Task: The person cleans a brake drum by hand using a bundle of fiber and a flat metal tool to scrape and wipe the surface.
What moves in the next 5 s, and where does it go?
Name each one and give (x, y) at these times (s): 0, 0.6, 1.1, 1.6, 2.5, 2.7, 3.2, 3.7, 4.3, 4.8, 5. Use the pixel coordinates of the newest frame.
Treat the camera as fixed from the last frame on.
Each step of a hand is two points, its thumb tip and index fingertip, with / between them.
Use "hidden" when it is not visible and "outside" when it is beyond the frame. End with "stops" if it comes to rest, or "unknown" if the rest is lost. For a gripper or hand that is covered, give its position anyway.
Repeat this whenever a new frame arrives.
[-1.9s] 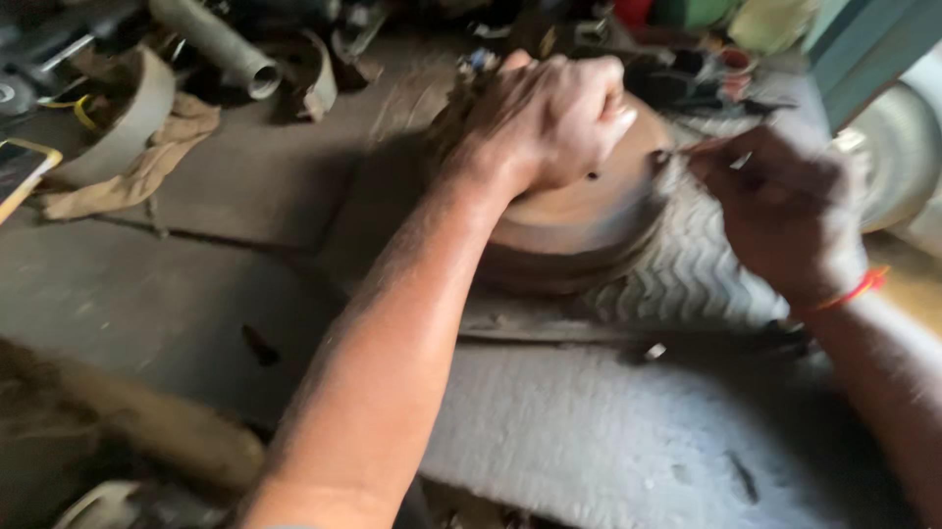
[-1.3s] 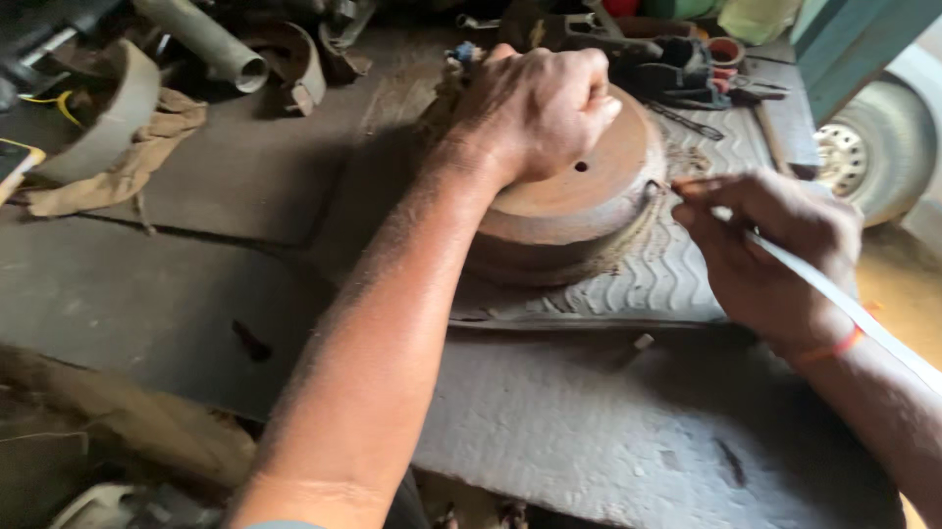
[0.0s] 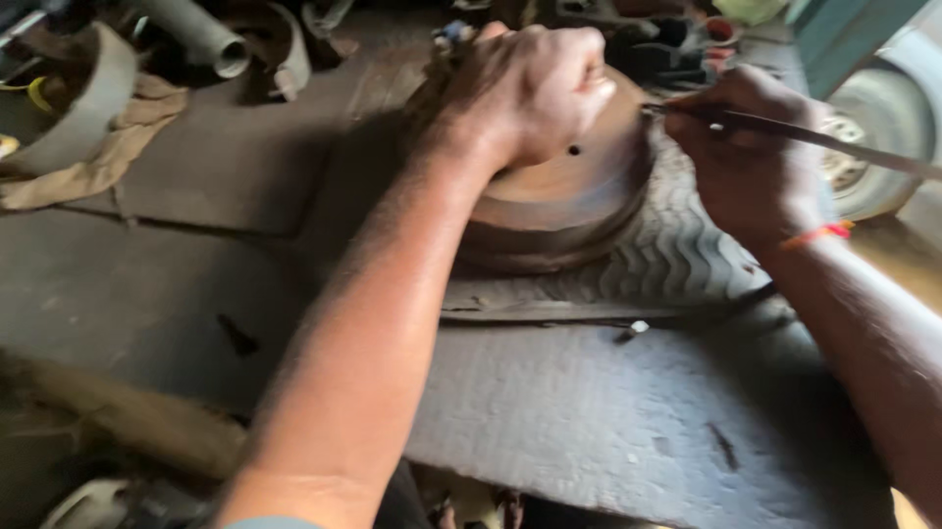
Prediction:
dirty bundle of fiber: (440, 71) (437, 70) (436, 68) (529, 65) (586, 81) (654, 93) (664, 32) (662, 208) (436, 129) (467, 85) (474, 76)
long flat metal scraper blade: (817, 140) (794, 284) (812, 187) (864, 124) (851, 125) (849, 125) (878, 120) (884, 117) (892, 122) (869, 106) (874, 108)
left hand: (596, 80)/(569, 94) (592, 79)/(572, 93) (598, 78)/(570, 91) outside (690, 167)/(678, 148) (688, 108)/(668, 88) (673, 64)/(672, 55) (643, 224)/(647, 212) (437, 118)/(424, 96) (462, 91)/(446, 81) (472, 84)/(456, 72)
right hand: (671, 123)/(690, 122) (659, 190)/(673, 191) (672, 146)/(686, 144) (744, 119)/(768, 118) (778, 114)/(818, 115) (769, 117)/(804, 116) (771, 119)/(799, 108) (779, 119)/(794, 113) (782, 115)/(798, 105) (742, 121)/(740, 127) (716, 155)/(716, 155)

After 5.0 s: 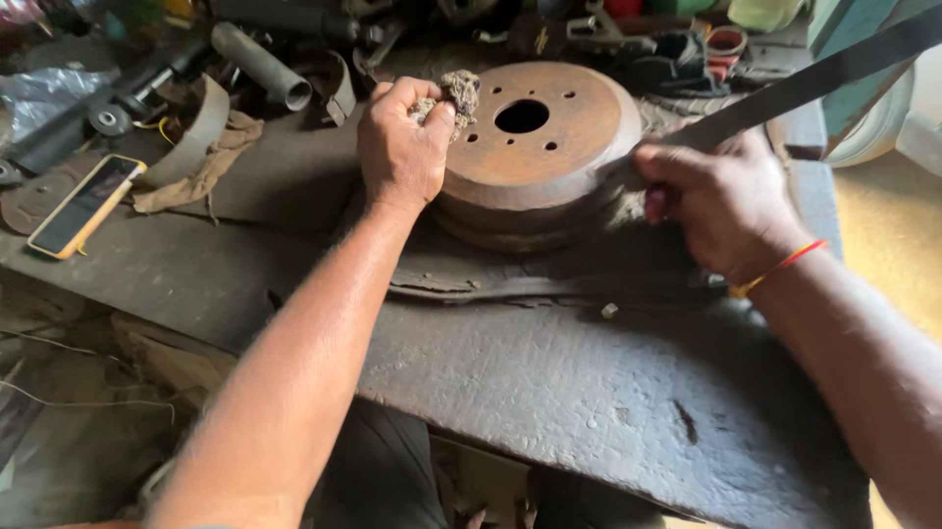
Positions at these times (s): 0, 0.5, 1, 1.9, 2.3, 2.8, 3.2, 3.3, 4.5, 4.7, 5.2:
rusty round brake drum: (527, 153) (526, 154) (545, 165) (529, 128) (517, 123) stops
dirty bundle of fiber: (450, 100) (436, 135) (446, 121) (494, 104) (525, 73) (518, 76) (516, 71) stops
long flat metal scraper blade: (787, 94) (842, 94) (858, 97) (853, 97) (800, 90) (775, 28) (780, 37) (762, 35) (744, 39) (744, 31) (737, 39)
left hand: (449, 106)/(436, 98) (613, 91)/(538, 95) (624, 123)/(541, 159) (521, 111)/(475, 116) (513, 70)/(505, 91) (501, 60)/(501, 70) stops
right hand: (655, 148)/(656, 148) (700, 115)/(711, 112) (735, 100)/(744, 99) (721, 107)/(734, 106) (690, 114)/(691, 106) (658, 68)/(657, 74) (661, 85)/(664, 90) (655, 86)/(656, 90) (659, 62)/(657, 71) (655, 63)/(656, 62) (652, 73)/(652, 76)

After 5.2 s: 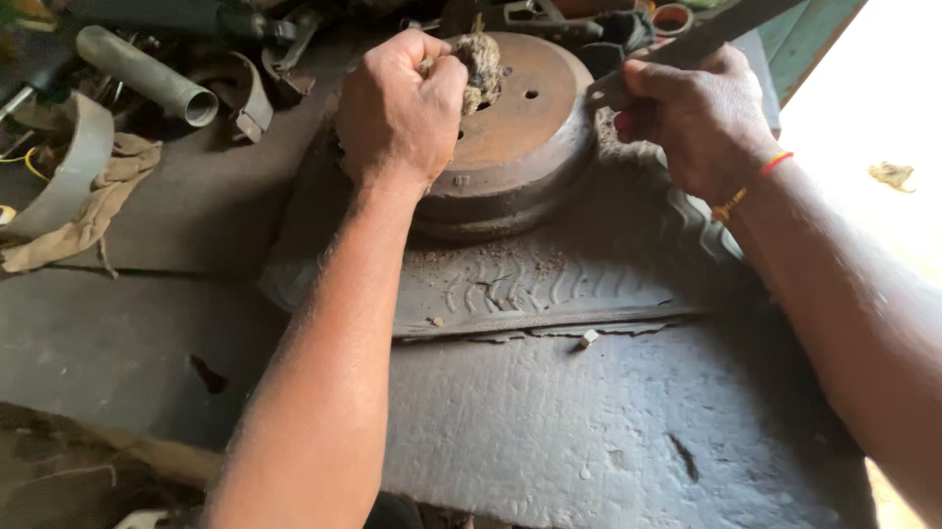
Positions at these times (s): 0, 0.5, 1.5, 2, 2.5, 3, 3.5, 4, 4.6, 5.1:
long flat metal scraper blade: (721, 29) (730, 40) (734, 49) (730, 49) (694, 65) (723, 72) (726, 69) (687, 72) (801, 68) (812, 40)
right hand: (627, 72)/(627, 74) (635, 84)/(637, 82) (623, 96)/(620, 97) (621, 93)/(615, 95) (598, 112)/(597, 114) (598, 126)/(593, 128) (603, 116)/(597, 121) (582, 123)/(576, 126) (731, 55)/(735, 55) (656, 75)/(657, 61)

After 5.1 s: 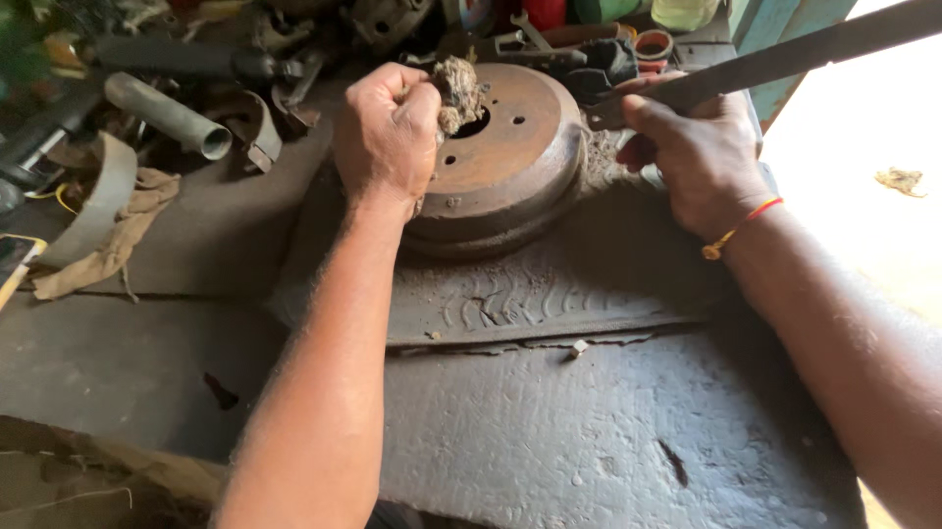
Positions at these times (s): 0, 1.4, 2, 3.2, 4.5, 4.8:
long flat metal scraper blade: (773, 62) (715, 239) (712, 221) (705, 312) (624, 341) (601, 350)
right hand: (631, 99)/(631, 86) (583, 148)/(584, 131) (579, 145)/(583, 130) (578, 178)/(572, 160) (543, 217)/(529, 200) (522, 219)/(514, 206)

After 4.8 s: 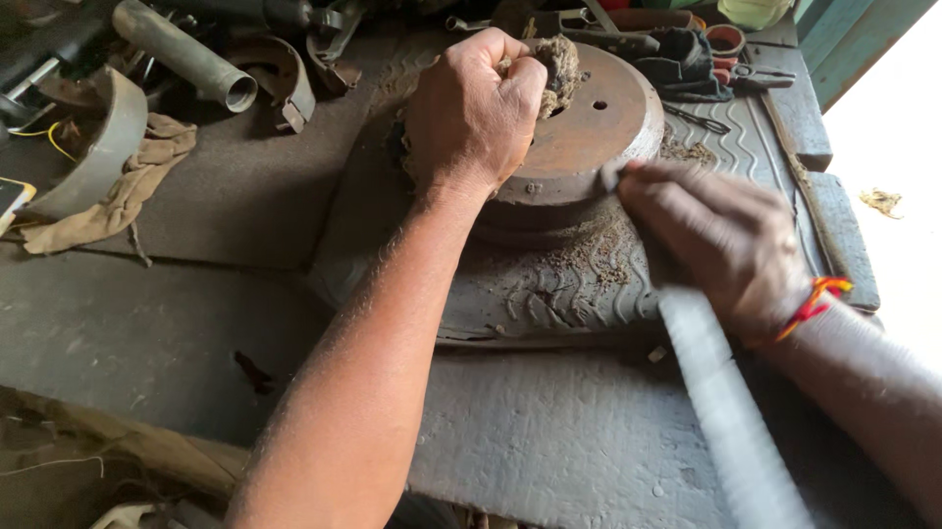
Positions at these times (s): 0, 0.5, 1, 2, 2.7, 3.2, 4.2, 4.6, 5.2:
dirty bundle of fiber: (553, 73) (552, 76) (640, 5) (446, 131) (732, 124) (484, 43) stops
long flat metal scraper blade: (709, 360) (767, 172) (934, 94) (931, 75) (874, 93) (852, 85) (865, 77) (834, 77) (811, 89)
left hand: (523, 63)/(528, 70) (525, 61)/(529, 65) outside/(610, 13) (446, 108)/(411, 118) (764, 147)/(718, 80) (498, 39)/(474, 64) (489, 41)/(460, 63) stops
right hand: (624, 209)/(620, 194) (739, 162)/(730, 147) (771, 109)/(767, 92) (756, 114)/(762, 118) (776, 109)/(763, 118) (732, 120)/(733, 121) (692, 114)/(689, 123) (681, 131)/(675, 138) (669, 139)/(662, 149)

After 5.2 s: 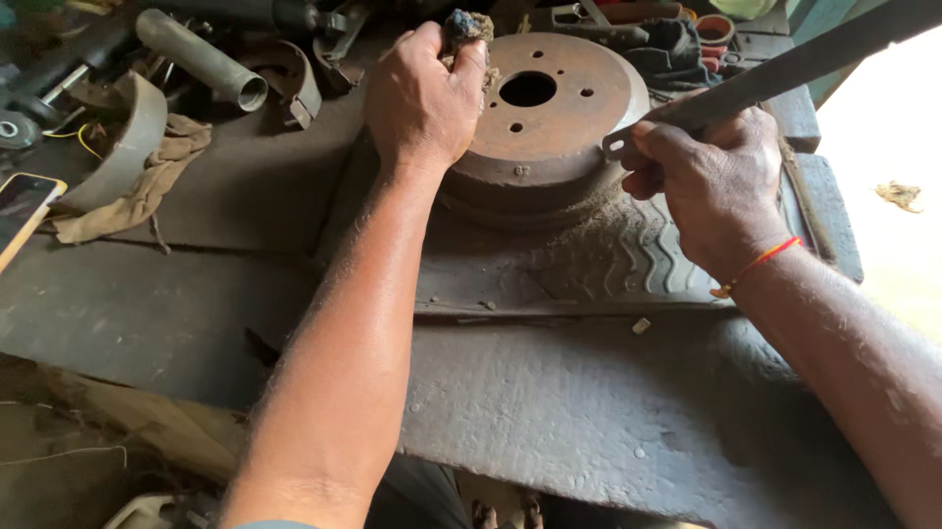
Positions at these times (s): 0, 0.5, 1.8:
dirty bundle of fiber: (468, 44) (463, 40) (478, 63)
long flat metal scraper blade: (780, 72) (769, 83) (709, 92)
right hand: (649, 125)/(643, 135) (644, 124)/(636, 130) (600, 139)/(594, 143)

